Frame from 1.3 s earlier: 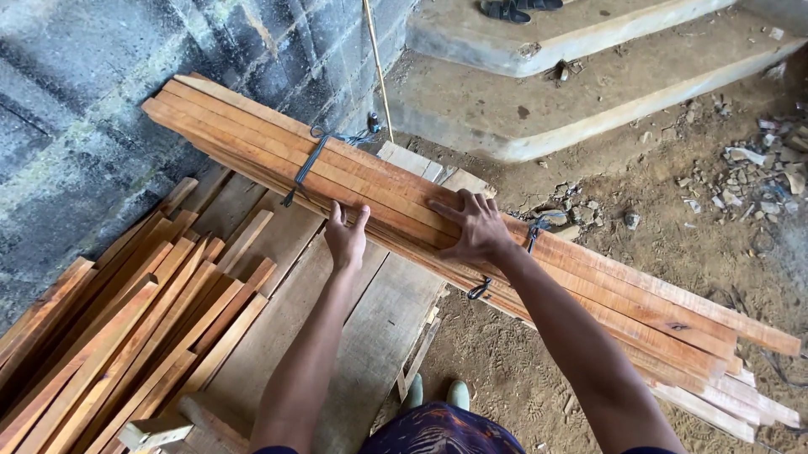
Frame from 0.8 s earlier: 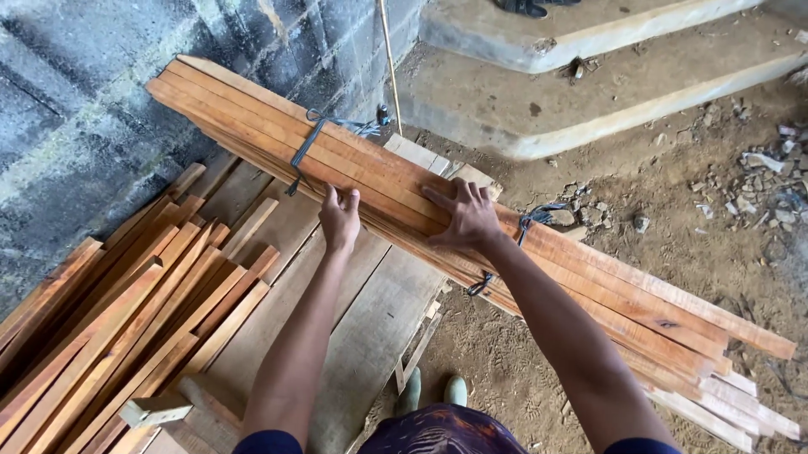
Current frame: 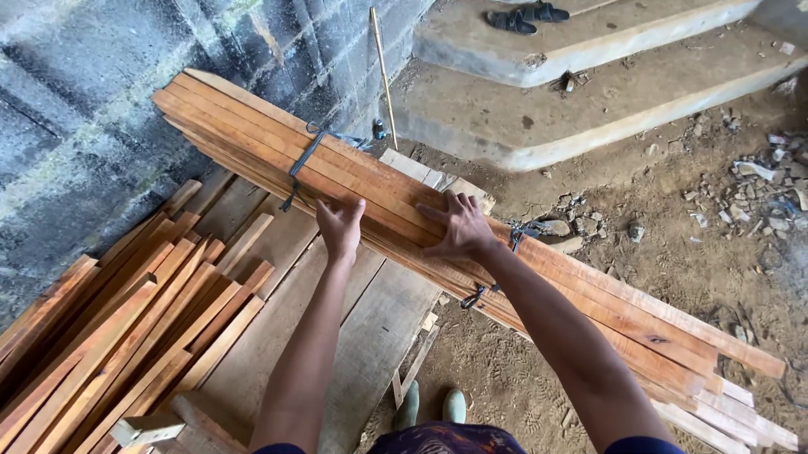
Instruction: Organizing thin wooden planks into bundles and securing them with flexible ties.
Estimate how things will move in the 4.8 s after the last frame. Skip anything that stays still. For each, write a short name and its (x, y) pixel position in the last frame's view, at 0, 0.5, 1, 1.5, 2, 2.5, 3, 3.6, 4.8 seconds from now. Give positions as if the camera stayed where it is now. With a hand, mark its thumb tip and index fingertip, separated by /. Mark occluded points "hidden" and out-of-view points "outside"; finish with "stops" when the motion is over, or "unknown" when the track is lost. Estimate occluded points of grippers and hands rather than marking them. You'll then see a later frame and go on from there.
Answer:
tied bundle of thin wooden planks: (442, 227) (447, 228) (447, 219) (437, 198) (435, 200) (447, 213) (428, 261) stops
left hand: (364, 202)/(319, 195) (368, 200)/(352, 203) (404, 203)/(382, 173) (406, 200)/(387, 173) (404, 197)/(386, 174) (405, 200)/(389, 174) (402, 212)/(397, 186) (385, 251)/(383, 226) outside
right hand: (424, 258)/(415, 206) (421, 257)/(417, 206) (422, 207)/(438, 187) (424, 256)/(410, 186) (424, 253)/(408, 189) (417, 199)/(446, 202) (424, 206)/(433, 200) (389, 246)/(404, 209) (271, 447)/(259, 392)

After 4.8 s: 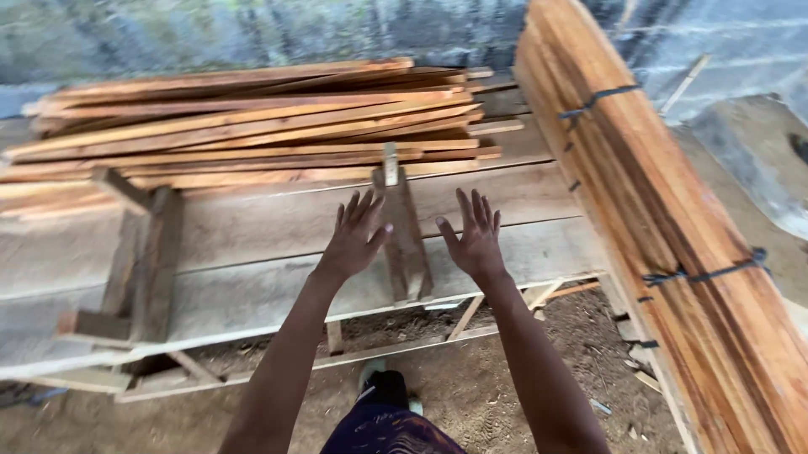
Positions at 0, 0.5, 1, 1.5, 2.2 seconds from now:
left hand: (390, 228)/(384, 198) (263, 220)/(255, 194) (195, 204)/(191, 178) (189, 191)/(186, 169) (192, 150)/(184, 131)
right hand: (437, 223)/(458, 190) (319, 202)/(334, 167) (263, 184)/(283, 157) (257, 167)/(275, 142) (268, 126)/(285, 105)

